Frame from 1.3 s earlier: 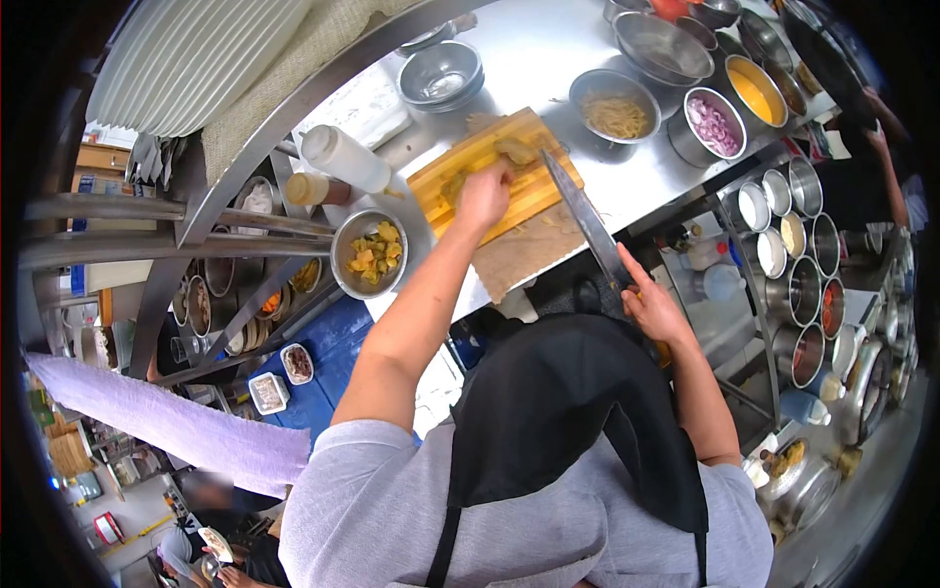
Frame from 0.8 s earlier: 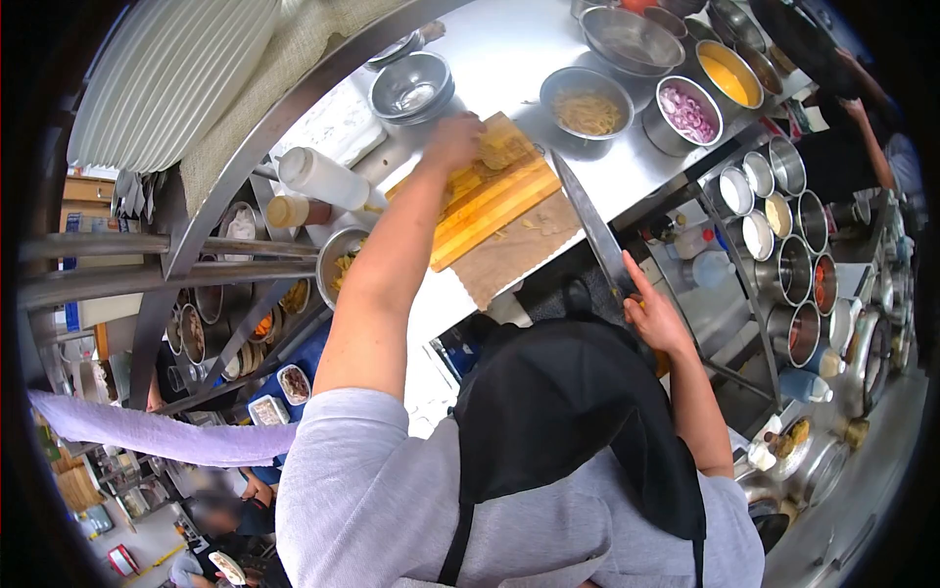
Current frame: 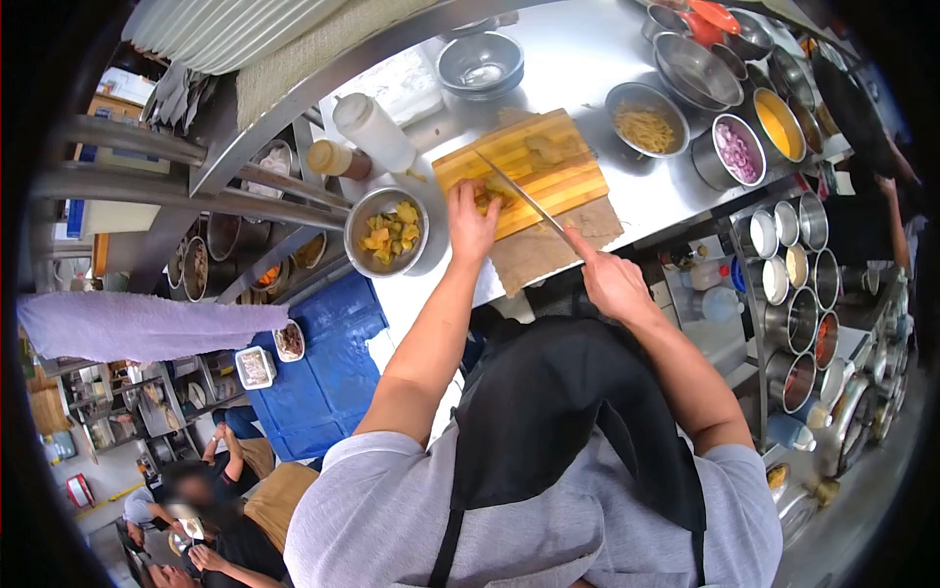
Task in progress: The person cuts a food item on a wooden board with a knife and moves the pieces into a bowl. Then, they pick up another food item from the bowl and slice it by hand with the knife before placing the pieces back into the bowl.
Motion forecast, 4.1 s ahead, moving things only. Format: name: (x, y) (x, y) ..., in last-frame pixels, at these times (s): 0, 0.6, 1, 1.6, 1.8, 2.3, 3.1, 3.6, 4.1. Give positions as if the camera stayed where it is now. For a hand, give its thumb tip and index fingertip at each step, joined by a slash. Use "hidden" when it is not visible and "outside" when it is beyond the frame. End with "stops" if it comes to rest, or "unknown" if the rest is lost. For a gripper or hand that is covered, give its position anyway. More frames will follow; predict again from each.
large kitchen knife: (535, 206) (528, 213) (488, 175) (517, 211) (508, 200) (518, 209) (482, 178) (494, 191) (487, 186)
yellow-green pickle piece: (489, 196) (462, 190) (482, 192) (474, 190) (478, 190) (476, 188) (479, 190) stops
right hand: (596, 270)/(572, 223) (597, 280)/(564, 235) (554, 231)/(521, 191) (588, 278)/(556, 232) (581, 268)/(548, 224) (590, 275)/(554, 230) (546, 235)/(515, 195) (575, 259)/(534, 211) (569, 256)/(529, 209)

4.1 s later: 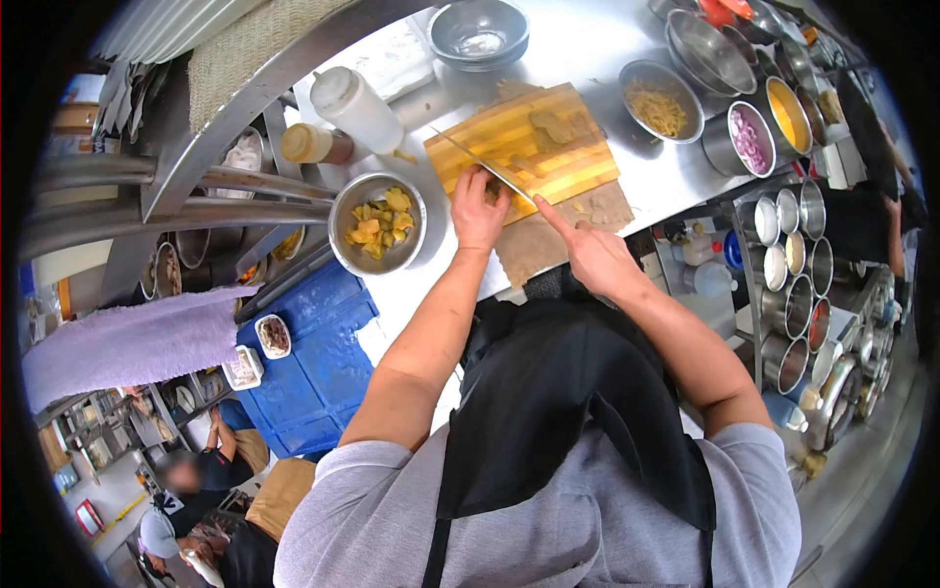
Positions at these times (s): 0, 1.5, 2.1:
large kitchen knife: (493, 172) (504, 176) (553, 179)
yellow-green pickle piece: (492, 187) (498, 174) (519, 184)
left hand: (504, 187)/(491, 175) (497, 198)/(507, 175) (489, 156)/(499, 126)
right hand: (585, 250)/(542, 199) (578, 232)/(557, 183) (594, 245)/(585, 193)

